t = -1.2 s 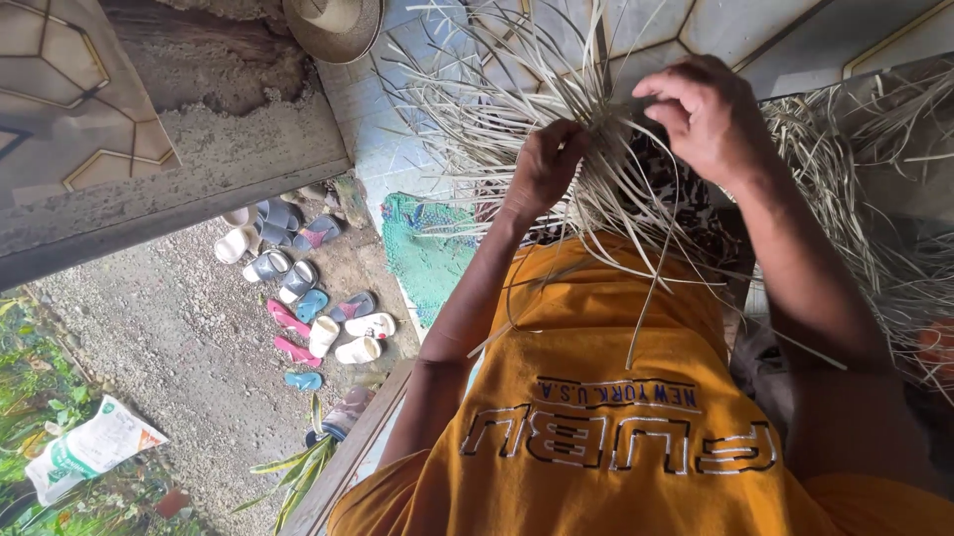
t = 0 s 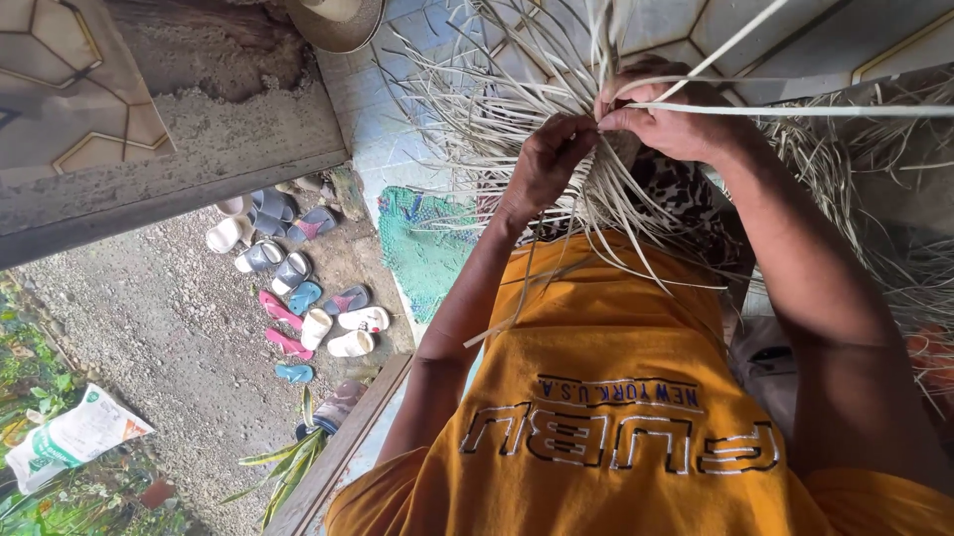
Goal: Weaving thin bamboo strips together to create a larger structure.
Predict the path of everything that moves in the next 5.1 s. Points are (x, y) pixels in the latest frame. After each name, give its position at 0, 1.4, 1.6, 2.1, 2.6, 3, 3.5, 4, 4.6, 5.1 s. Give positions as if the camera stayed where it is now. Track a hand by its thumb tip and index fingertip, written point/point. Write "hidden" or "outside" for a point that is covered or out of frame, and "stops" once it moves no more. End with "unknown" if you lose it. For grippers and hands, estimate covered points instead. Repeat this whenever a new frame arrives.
partly woven bundle of pale bamboo strips: (599, 134) (608, 121) (610, 121) (614, 121) (599, 124) (584, 129) (596, 127) (592, 127) (588, 134) (586, 138)
left hand: (591, 143)/(600, 130) (606, 131)/(612, 112) (606, 114)/(613, 109) (611, 128)/(619, 116) (602, 132)/(604, 132) (585, 139)/(589, 133) (605, 143)/(602, 140) (593, 133)/(605, 134) (592, 148)/(593, 161) (594, 140)/(591, 152)
right hand: (607, 123)/(603, 119) (626, 111)/(621, 107) (633, 116)/(625, 115) (632, 111)/(627, 103) (608, 111)/(603, 106) (596, 121)/(595, 117) (618, 118)/(604, 110) (618, 116)/(619, 113) (607, 114)/(613, 109) (611, 151)/(610, 145)

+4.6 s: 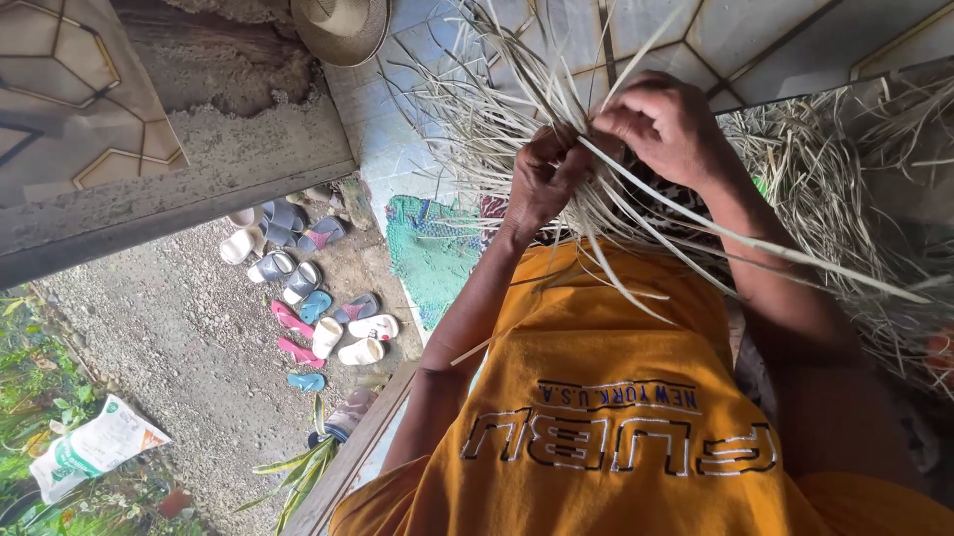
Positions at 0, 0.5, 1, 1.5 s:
right hand: (601, 120)/(607, 116) (606, 157)/(605, 150) (608, 123)/(615, 122) (567, 175)/(572, 179)

